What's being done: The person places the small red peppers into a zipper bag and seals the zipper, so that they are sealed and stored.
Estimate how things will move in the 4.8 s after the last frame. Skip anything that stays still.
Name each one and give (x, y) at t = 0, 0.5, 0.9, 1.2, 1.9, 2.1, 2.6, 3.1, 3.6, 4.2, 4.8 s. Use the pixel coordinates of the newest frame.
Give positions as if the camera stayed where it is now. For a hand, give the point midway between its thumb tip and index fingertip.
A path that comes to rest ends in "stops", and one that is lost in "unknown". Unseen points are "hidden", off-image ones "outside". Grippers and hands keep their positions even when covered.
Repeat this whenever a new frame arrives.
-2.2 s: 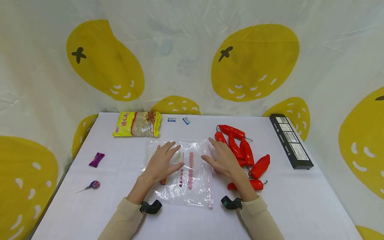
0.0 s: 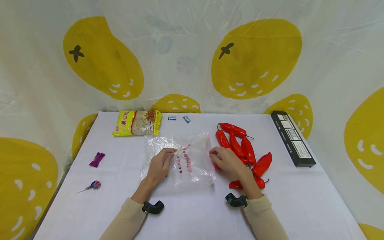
small red pepper: (218, 165) (220, 164) (229, 161) (221, 148) (195, 176) (191, 178) (187, 181) stops
small red pepper: (223, 140) (223, 140) (223, 140) (223, 140) (223, 140) (223, 140) (223, 140) (225, 145) (224, 145) (221, 142) (218, 155)
right hand: (214, 157) (218, 167) (223, 150) (229, 143) (212, 170) (209, 173) (214, 163) (223, 133) (223, 133) (232, 130) (233, 150)

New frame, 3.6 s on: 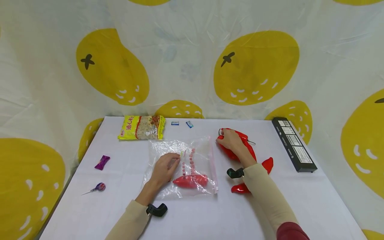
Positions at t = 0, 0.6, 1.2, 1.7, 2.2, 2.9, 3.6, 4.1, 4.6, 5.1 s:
small red pepper: (226, 148) (223, 145) (220, 157) (197, 164) (189, 172) stops
small red pepper: (235, 145) (235, 145) (235, 145) (235, 145) (235, 145) (236, 148) (236, 149) (227, 157) (199, 159) (194, 162)
right hand: (224, 137) (233, 133) (234, 153) (214, 165) (208, 170) (238, 153) (246, 155) (242, 160) (214, 159) (215, 159)

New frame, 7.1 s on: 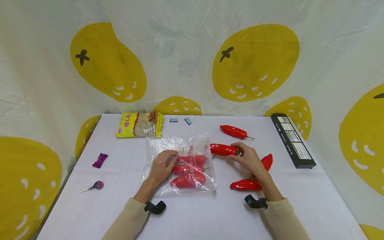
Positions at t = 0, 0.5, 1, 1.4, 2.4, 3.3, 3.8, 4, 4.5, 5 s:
small red pepper: (224, 150) (195, 151) (192, 151) stops
small red pepper: (234, 132) (234, 132) (234, 132) (233, 132) (231, 141) (195, 144) (189, 142) stops
right hand: (233, 152) (213, 149) (219, 142) (241, 130) (245, 143) (215, 145) (214, 147) (222, 147) (249, 160) (263, 186)

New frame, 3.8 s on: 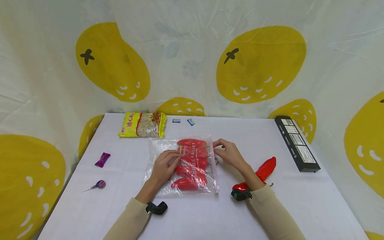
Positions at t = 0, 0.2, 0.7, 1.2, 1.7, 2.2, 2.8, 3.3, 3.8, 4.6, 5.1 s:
small red pepper: (247, 187) (247, 187) (247, 187) (252, 189) (249, 182) (227, 163) (200, 163) (196, 165) stops
small red pepper: (266, 169) (266, 169) (266, 169) (266, 169) (266, 169) (266, 169) (266, 169) (266, 169) (266, 168) (249, 156) (227, 148)
right hand: (217, 148) (225, 148) (252, 162) (266, 189) (263, 185) (239, 166) (214, 165) (223, 163) (250, 164) (258, 147) (246, 143)

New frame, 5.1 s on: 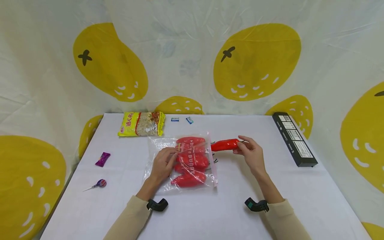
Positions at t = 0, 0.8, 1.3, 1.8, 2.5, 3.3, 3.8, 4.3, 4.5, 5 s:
clear zipper bag: (182, 163) (181, 164) (180, 165) (180, 165) (199, 147) (203, 148) (205, 151) (203, 151) (197, 151) (192, 151)
small red pepper: (225, 145) (195, 150) (195, 151) (195, 151) hidden hidden hidden hidden hidden hidden
left hand: (181, 154) (181, 154) (195, 159) (216, 189) (182, 146) (170, 133) (174, 133) (170, 132) (164, 130) (155, 129)
right hand: (243, 140) (214, 150) (220, 136) (217, 139) (237, 134) (233, 129) (180, 131) (185, 132) (201, 133) (236, 134)

